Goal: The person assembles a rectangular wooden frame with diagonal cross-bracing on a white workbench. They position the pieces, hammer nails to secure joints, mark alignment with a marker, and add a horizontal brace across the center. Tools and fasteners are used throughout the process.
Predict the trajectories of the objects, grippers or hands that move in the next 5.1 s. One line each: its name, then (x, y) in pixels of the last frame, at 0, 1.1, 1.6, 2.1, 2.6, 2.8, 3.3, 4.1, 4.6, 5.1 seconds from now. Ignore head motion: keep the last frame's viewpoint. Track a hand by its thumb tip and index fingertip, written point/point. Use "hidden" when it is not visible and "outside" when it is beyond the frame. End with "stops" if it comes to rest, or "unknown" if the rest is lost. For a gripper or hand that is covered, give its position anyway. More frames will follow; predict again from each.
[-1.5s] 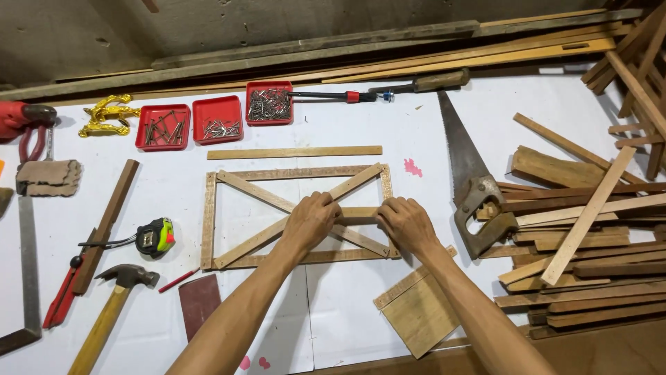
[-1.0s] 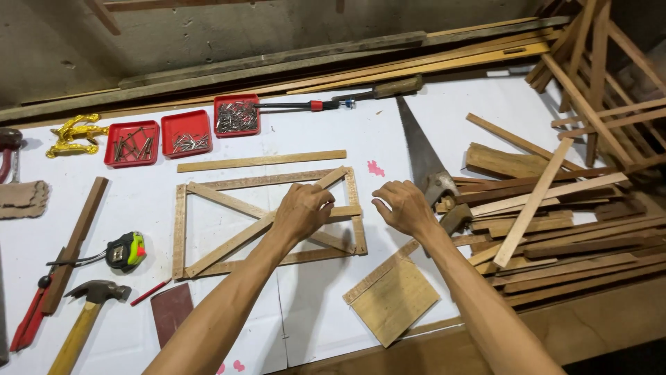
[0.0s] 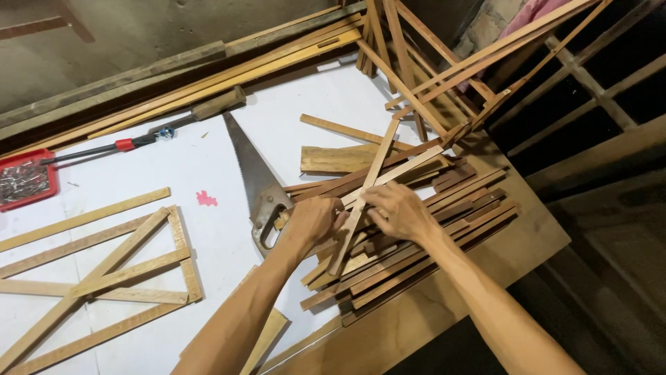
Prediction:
short tan wooden brace: (131, 272) (131, 272) (131, 272) (131, 272) (131, 272) (131, 272) (131, 272) (131, 272) (131, 271) (149, 268)
pale flat wooden slat: hidden hidden (234, 211) outside outside (25, 347) (40, 347) outside outside outside
long light wooden slat: (364, 195) (349, 169) (350, 175) stops
left hand: (345, 213)/(337, 214) (361, 198)/(355, 190) (222, 227)/(210, 231) outside outside (3, 368)/(1, 353) (33, 360)/(19, 353) outside/(44, 367) (63, 338)/(53, 318) (79, 306)/(77, 290)
right hand: (370, 212)/(363, 199) (408, 170)/(403, 167) (274, 188)/(248, 173) (6, 289)/outside (39, 334)/(22, 323) (86, 329)/(71, 315) (88, 334)/(77, 314) (119, 344)/(110, 333) (110, 302)/(98, 287) (127, 288)/(119, 277)

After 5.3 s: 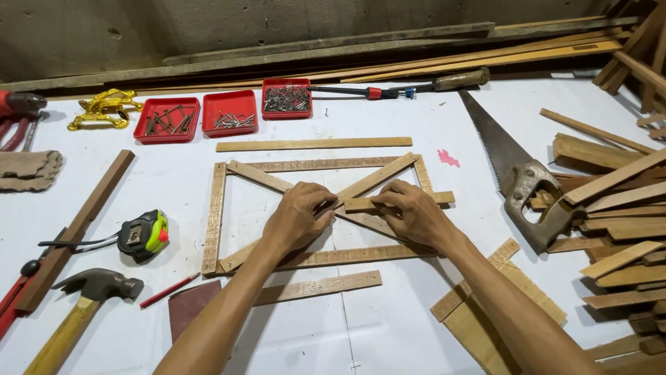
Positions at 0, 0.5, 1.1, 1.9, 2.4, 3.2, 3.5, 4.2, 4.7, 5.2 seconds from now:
short tan wooden brace: (399, 202) (404, 200) (398, 198) (380, 198) (386, 202) (392, 198) (392, 199) (387, 195) (379, 195) (382, 192)
left hand: (332, 216)/(333, 201) (331, 216)/(334, 204) (331, 216)/(334, 204) (340, 218)/(341, 206) (342, 226)/(342, 209) (345, 208)/(345, 197) (341, 207)/(342, 197) (340, 203)/(336, 195) (328, 200)/(334, 189) (341, 202)/(338, 201)
right hand: (383, 213)/(376, 202) (387, 213)/(381, 204) (377, 206)/(371, 198) (362, 215)/(360, 208) (377, 213)/(376, 202) (451, 193)/(442, 184) (447, 191)/(444, 185) (444, 194)/(439, 185) (435, 197)/(431, 188) (432, 203)/(432, 187)

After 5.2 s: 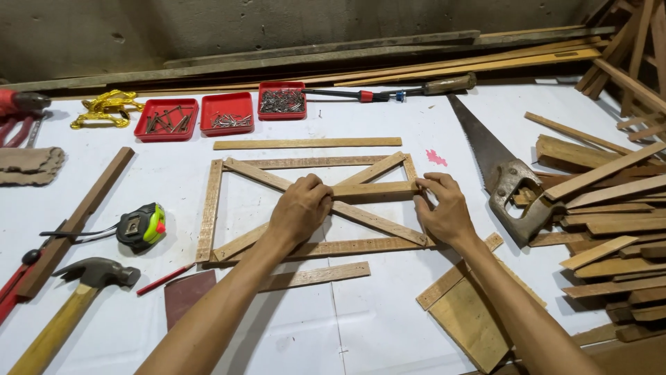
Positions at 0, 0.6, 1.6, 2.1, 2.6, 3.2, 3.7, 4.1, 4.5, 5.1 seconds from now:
short tan wooden brace: (371, 190) (392, 201) (406, 211) stops
claw hammer with wooden handle: (68, 316) (68, 316) (68, 316) (42, 348) (14, 275) (191, 168) (323, 156) (349, 156) (343, 159) (270, 145)
left hand: (331, 199)/(328, 198) (355, 213)/(353, 208) (56, 292)/(44, 272) (26, 347)/(8, 341) outside (184, 169)/(208, 167) (336, 159)/(334, 147) (368, 159)/(359, 162) (365, 163)/(363, 163) (282, 136)/(288, 164)
right hand: (419, 199)/(419, 183) (435, 207)/(429, 193) (95, 268)/(69, 252) (65, 304)/(29, 301) (70, 279)/(70, 261) (241, 230)/(246, 210) (331, 217)/(329, 194) (336, 222)/(335, 206) (327, 217)/(330, 207) (327, 210)/(326, 190)

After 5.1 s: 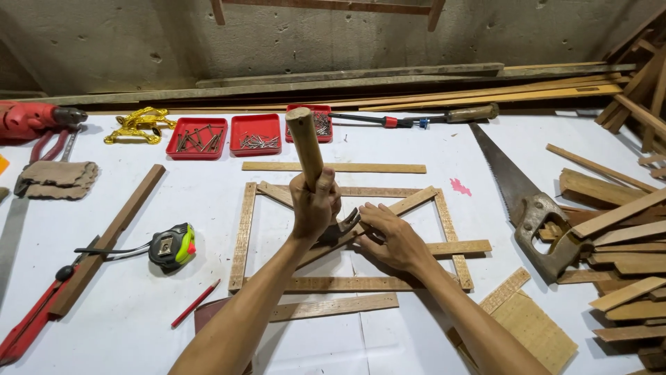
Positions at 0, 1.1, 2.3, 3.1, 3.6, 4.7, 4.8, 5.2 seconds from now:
short tan wooden brace: (439, 248) (439, 248) (439, 248) (439, 248) (439, 248) (416, 224) (420, 227) (421, 231)
claw hammer with wooden handle: (315, 177) (261, 197) (154, 295) (134, 323) (93, 321) stops
left hand: (328, 169)/(330, 196) (251, 188)/(266, 206) (137, 323)/(118, 307) (127, 329)/(111, 309) (331, 279)/(324, 256) (392, 232)/(389, 223) (395, 232)/(393, 223) (401, 237)/(401, 227)
right hand: (359, 240)/(358, 219) (321, 272)/(319, 235) (166, 293)/(153, 276) (184, 304)/(156, 284) (374, 257)/(366, 231) (461, 222)/(453, 219) (472, 225)/(464, 219) (465, 230)/(463, 228)

